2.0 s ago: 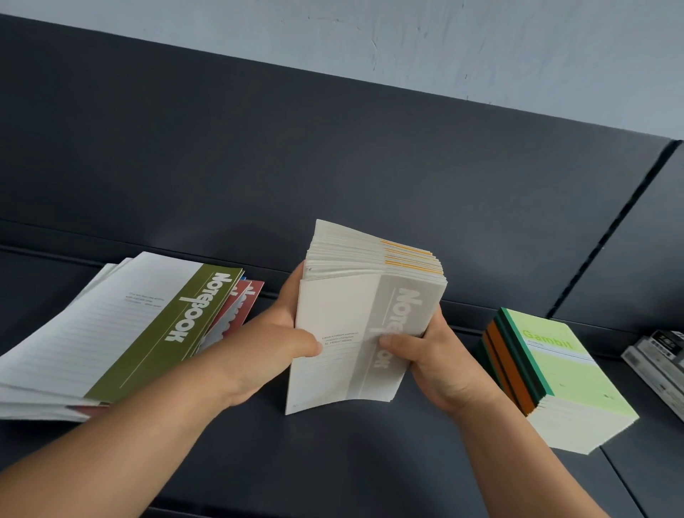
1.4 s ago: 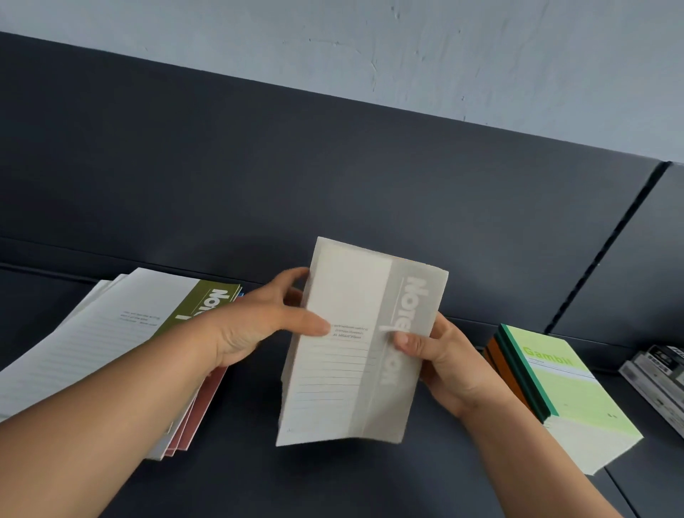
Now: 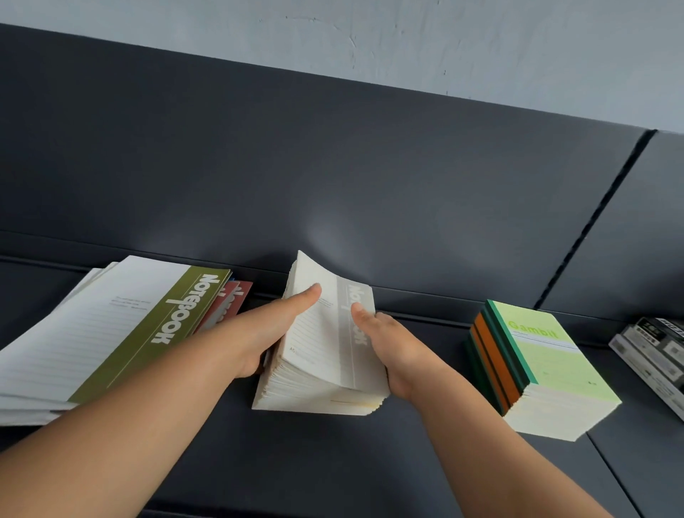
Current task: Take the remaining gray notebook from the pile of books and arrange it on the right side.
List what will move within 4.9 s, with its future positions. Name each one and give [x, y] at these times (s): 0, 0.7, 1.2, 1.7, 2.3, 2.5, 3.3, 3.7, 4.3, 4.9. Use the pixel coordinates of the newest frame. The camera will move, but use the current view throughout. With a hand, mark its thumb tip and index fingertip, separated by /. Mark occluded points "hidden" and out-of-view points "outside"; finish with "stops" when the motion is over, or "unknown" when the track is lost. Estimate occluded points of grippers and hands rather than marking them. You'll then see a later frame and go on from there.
stack of olive green and white notebooks: [120, 333] [120, 333] [120, 333] [120, 333] [120, 333] [120, 333] [120, 333] [120, 333] [120, 333] [106, 341]
left hand: [331, 282]/[320, 309] [321, 289]/[309, 311] [319, 292]/[301, 278] [317, 301]/[303, 284] [316, 290]/[304, 295] [327, 299]/[301, 274] [318, 315]/[290, 263] [238, 305]/[213, 247] [69, 309]/[74, 292] [105, 291]/[94, 295]
right hand: [348, 301]/[342, 318] [367, 301]/[356, 321] [377, 303]/[361, 324] [376, 301]/[359, 324] [365, 297]/[351, 320] [364, 306]/[374, 307] [350, 318]/[374, 288] [265, 312]/[291, 264] [136, 323]/[187, 303] [133, 304]/[155, 298]

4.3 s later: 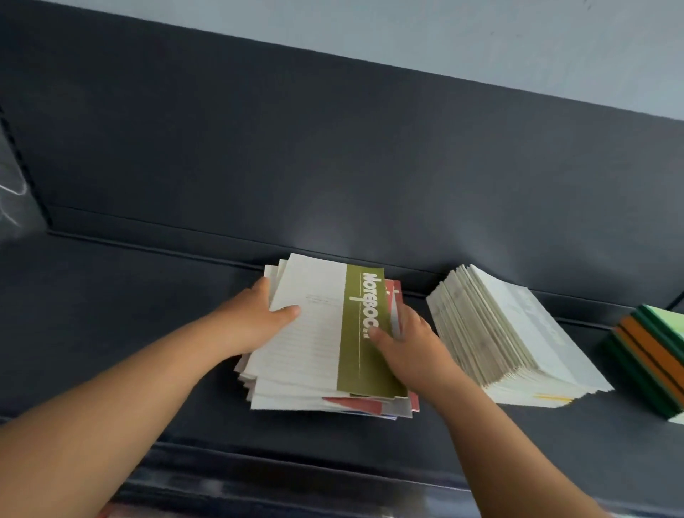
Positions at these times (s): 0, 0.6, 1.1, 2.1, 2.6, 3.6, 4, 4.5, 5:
stack of olive green and white notebooks: [326, 336] [318, 335] [318, 331] [330, 257] [323, 246] [332, 247] [325, 249] [328, 250] [332, 316]
left hand: [302, 307]/[278, 290] [310, 289]/[277, 291] [302, 301]/[284, 291] [292, 267]/[280, 208] [297, 242]/[273, 169] [279, 242]/[288, 212] [271, 267]/[286, 204] [274, 254]/[285, 206] [294, 276]/[289, 277]
right hand: [364, 321]/[384, 303] [356, 303]/[364, 298] [351, 309]/[372, 299] [356, 282]/[380, 252] [345, 267]/[395, 211] [372, 260]/[379, 237] [343, 277]/[372, 239] [366, 273]/[370, 247] [365, 288]/[364, 295]

